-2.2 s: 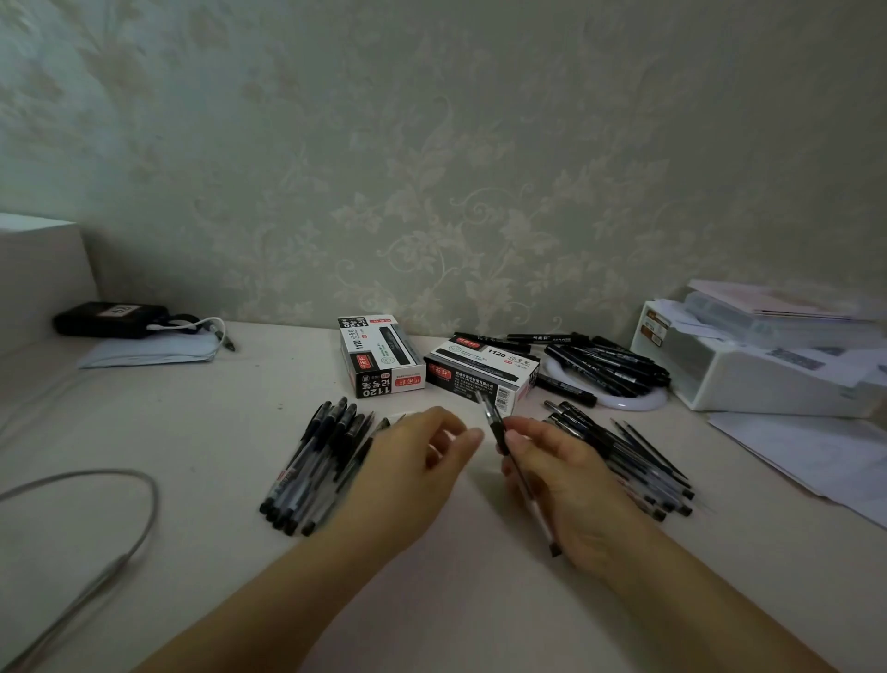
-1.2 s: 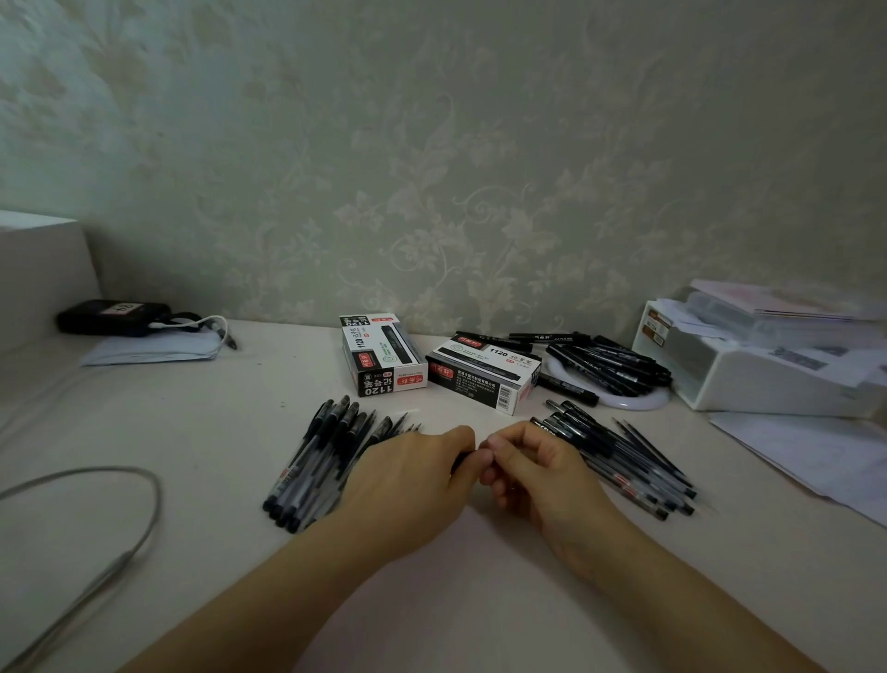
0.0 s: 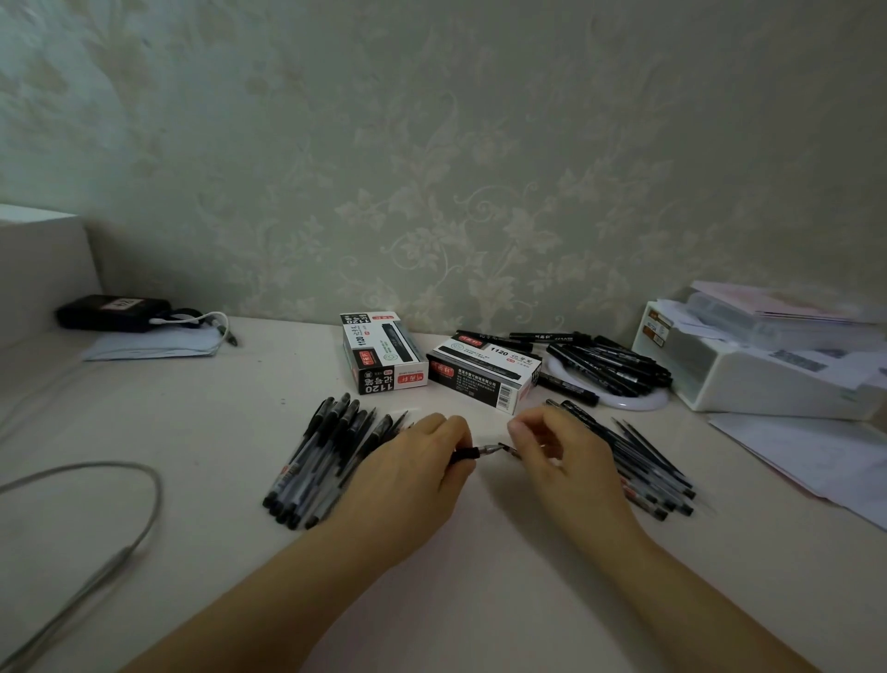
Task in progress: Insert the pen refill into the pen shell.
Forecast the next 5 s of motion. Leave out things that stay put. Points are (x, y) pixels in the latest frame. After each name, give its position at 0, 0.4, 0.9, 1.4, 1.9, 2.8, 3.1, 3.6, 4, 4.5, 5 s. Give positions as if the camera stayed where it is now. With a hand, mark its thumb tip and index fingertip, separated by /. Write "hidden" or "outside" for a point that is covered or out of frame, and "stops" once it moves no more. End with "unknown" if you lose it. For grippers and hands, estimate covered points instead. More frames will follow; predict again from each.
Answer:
clear pen shell with black grip: (463, 454) (475, 448) (469, 450) (467, 448) (474, 452) (468, 447) (476, 442) (474, 445) (475, 441) (436, 440) (408, 436)
small silver pen tip cone: (491, 448) (491, 446) (489, 450) (488, 447) (495, 444) (497, 439) (500, 448) (506, 465) stops
thin black pen refill: hidden hidden hidden hidden hidden hidden hidden (521, 426) (549, 404) (563, 410) (570, 425)
left hand: (477, 450)/(470, 448) (481, 441)/(482, 448) (480, 445)/(480, 448) (478, 443)/(481, 448) (482, 444)/(496, 436) (472, 442)/(492, 428) (484, 440)/(503, 424) (480, 442)/(500, 426) (477, 436)/(491, 427) (454, 442)/(451, 421) (417, 435)/(400, 416)
right hand: (510, 427)/(507, 438) (491, 441)/(490, 462) (486, 446)/(483, 454) (484, 447)/(481, 434) (496, 447)/(493, 438) (505, 438)/(494, 434) (495, 435)/(486, 440) (533, 415)/(519, 415) (585, 384)/(561, 382) (586, 431)/(570, 426) (572, 428)/(566, 419)

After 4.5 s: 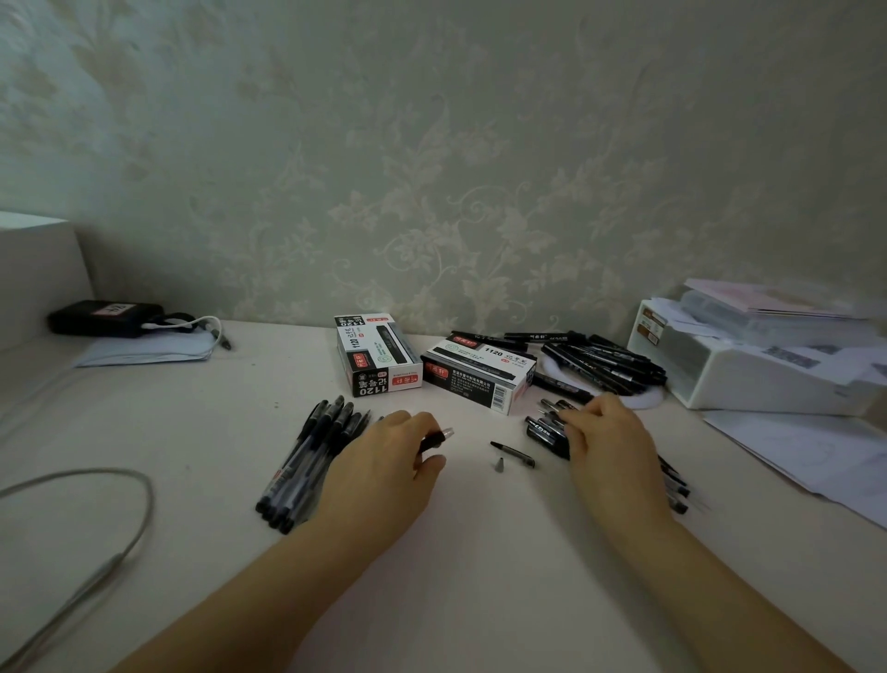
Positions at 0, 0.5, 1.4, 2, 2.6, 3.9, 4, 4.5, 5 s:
clear pen shell with black grip: (430, 441) (402, 438) (447, 430) (451, 459) (437, 444) (458, 451) (459, 452) (454, 447) (452, 446)
thin black pen refill: hidden hidden (479, 418) (526, 415) (539, 415) (536, 415) (520, 420) (494, 424) (476, 433)
left hand: (448, 443)/(445, 423) (411, 437)/(394, 418) (471, 423)/(465, 430) (486, 449)/(479, 442) (457, 432)/(451, 434) (483, 444)/(495, 427) (487, 446)/(497, 433) (479, 441)/(485, 432) (475, 441)/(486, 421)
right hand: (580, 430)/(565, 426) (566, 427)/(561, 418) (491, 440)/(480, 423) (516, 415)/(509, 420) (540, 409)/(526, 418) (534, 409)/(518, 418) (517, 416)/(504, 425) (516, 409)/(509, 405) (484, 466)/(480, 448)

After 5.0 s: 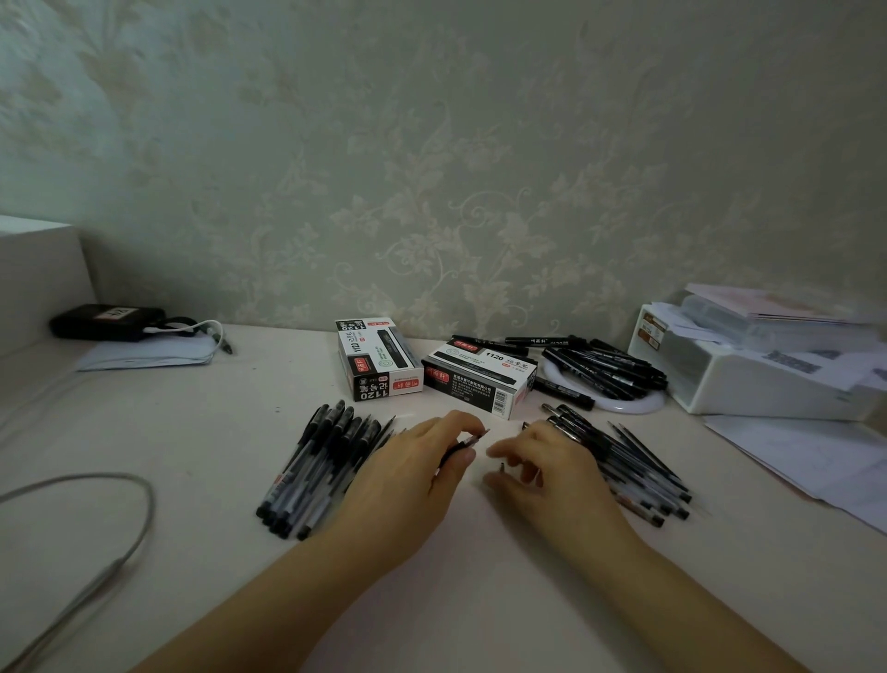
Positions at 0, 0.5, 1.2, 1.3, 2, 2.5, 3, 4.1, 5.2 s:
small silver pen tip cone: (502, 469) (502, 469) (493, 460) (489, 460) stops
left hand: (476, 446)/(487, 426) (473, 455)/(486, 440) (469, 457)/(484, 444) (468, 457)/(483, 444) (470, 454)/(487, 444) stops
right hand: (485, 471)/(481, 453) (485, 468)/(482, 439) (501, 460)/(488, 456) (498, 463)/(483, 455) (489, 461)/(478, 454) (487, 460)/(481, 448) (485, 463)/(482, 451) (489, 437)/(489, 480) (480, 447)/(480, 466)

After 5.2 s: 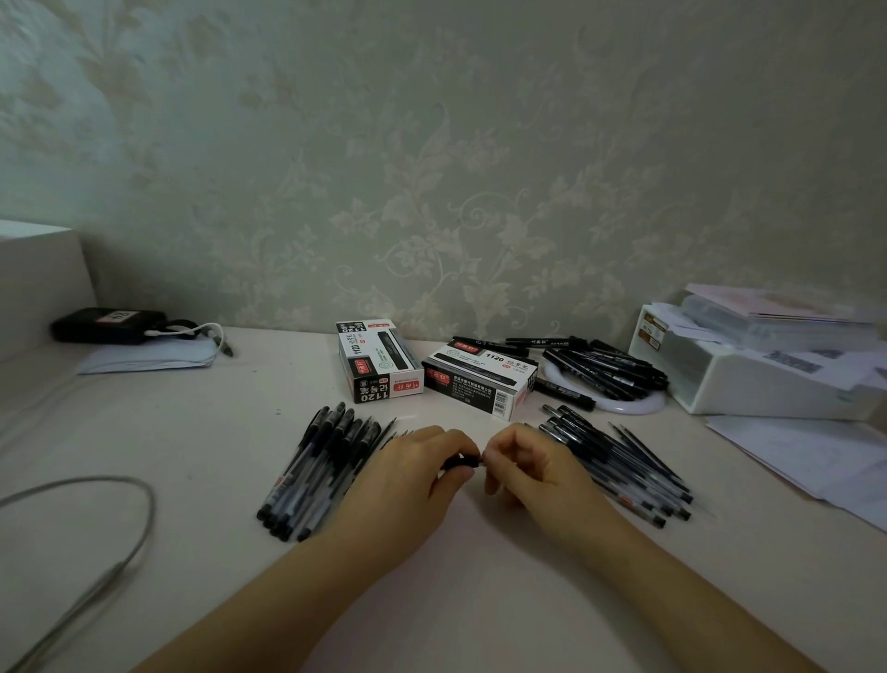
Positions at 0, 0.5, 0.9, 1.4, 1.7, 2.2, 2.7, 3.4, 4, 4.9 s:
clear pen shell with black grip: (459, 461) (461, 463) (460, 453) (447, 449) (450, 455) (453, 460) (453, 457) (466, 462) (470, 458) (364, 425)
clear pen cap with black clip: hidden hidden hidden (518, 466) (516, 459) (512, 445) (487, 452) (506, 449) (507, 448) (379, 412)
small silver pen tip cone: (484, 459) (486, 463) (488, 449) (472, 437) (478, 444) (481, 452) hidden hidden hidden hidden
left hand: (474, 461)/(486, 453) (478, 462)/(488, 456) (474, 454)/(480, 446) (459, 445)/(477, 420) (465, 449)/(482, 427) (473, 460)/(486, 445) (479, 455)/(464, 457) (471, 454)/(472, 462) (473, 450)/(469, 460) (360, 413)/(360, 413)
right hand: (480, 449)/(481, 468) (486, 446)/(489, 480) (495, 430)/(489, 466) (494, 466)/(485, 465) (497, 442)/(492, 446) (494, 445)/(490, 447) (489, 448)/(482, 451) (492, 448)/(484, 454) (493, 447)/(484, 450) (503, 437)/(486, 442)

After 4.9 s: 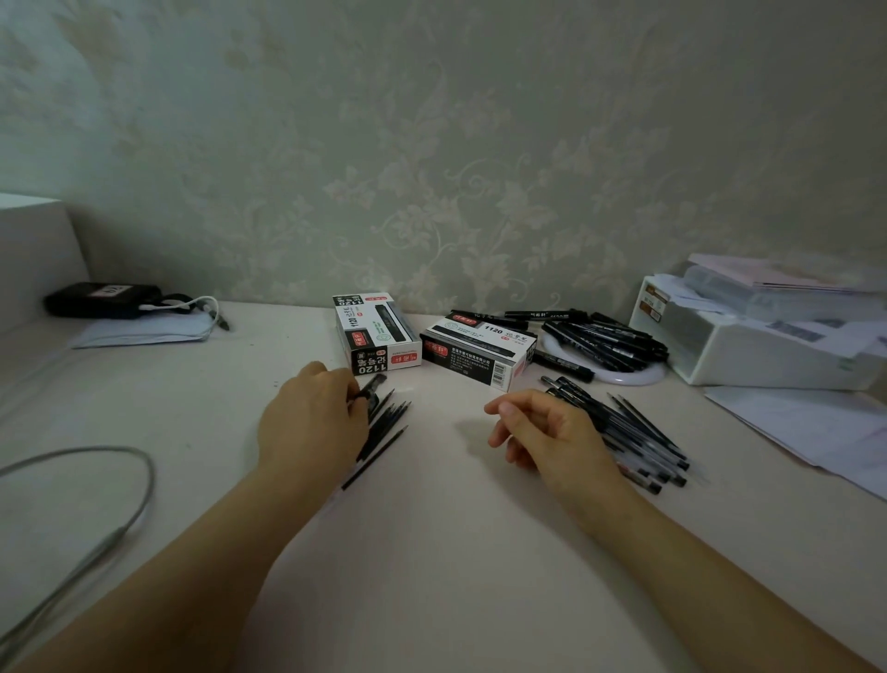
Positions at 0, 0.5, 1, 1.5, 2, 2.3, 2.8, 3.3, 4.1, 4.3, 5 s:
clear pen shell with black grip: (360, 395) (359, 395) (337, 435) (337, 435) (337, 435) (337, 435) hidden hidden hidden hidden hidden
clear pen shell with black grip: hidden hidden (563, 423) (563, 420) (538, 438) (476, 430) (462, 429) (474, 419) (458, 410) (460, 412) (445, 387)
clear pen cap with black clip: hidden hidden (535, 409) (540, 405) (521, 358) (520, 405) (503, 418) (504, 409) (494, 403) (490, 405) (518, 380)
left hand: (357, 384)/(357, 384) (362, 383)/(362, 379) (459, 433)/(468, 433) (456, 435)/(465, 436) (482, 430)/(476, 429) (492, 430)/(485, 432) (476, 427)/(459, 445) (481, 422)/(477, 430) (462, 408)/(458, 406) (464, 410)/(457, 413) (470, 383)/(430, 405)
right hand: (500, 407)/(483, 412) (501, 409)/(489, 412) (547, 415)/(554, 406) (555, 408)/(554, 406) (520, 376)/(515, 377) (489, 409)/(491, 420) (472, 408)/(471, 436) (478, 409)/(482, 413) (471, 401)/(470, 406) (466, 403)/(466, 414) (501, 374)/(496, 382)

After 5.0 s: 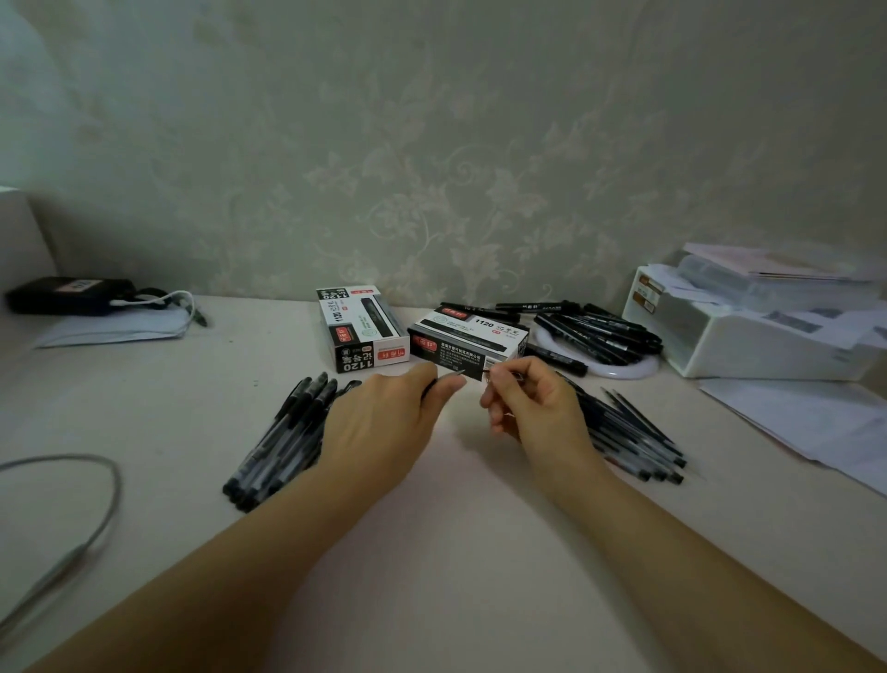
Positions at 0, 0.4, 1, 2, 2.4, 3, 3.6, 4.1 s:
clear pen shell with black grip: (432, 386) (440, 394) (448, 404) (452, 396) (451, 397) (454, 403) (448, 389) (456, 397)
clear pen cap with black clip: (510, 376) (484, 411) hidden hidden hidden hidden (481, 403) (481, 403)
small silver pen tip cone: (456, 373) (459, 387) (467, 398) (474, 395) (473, 394) (476, 398) hidden hidden
left hand: (460, 381)/(417, 404) (442, 392)/(433, 396) (460, 404)/(456, 392) (460, 396)/(458, 392) (458, 400)/(457, 390) (467, 408)/(465, 393) (442, 392)/(467, 366) (450, 400)/(476, 371)
right hand: (492, 371)/(486, 379) (477, 412)/(475, 411) (462, 395)/(461, 402) (473, 383)/(471, 394) (470, 381)/(467, 394) (471, 385)/(469, 398) (475, 407)/(474, 406) (462, 430)/(456, 427)

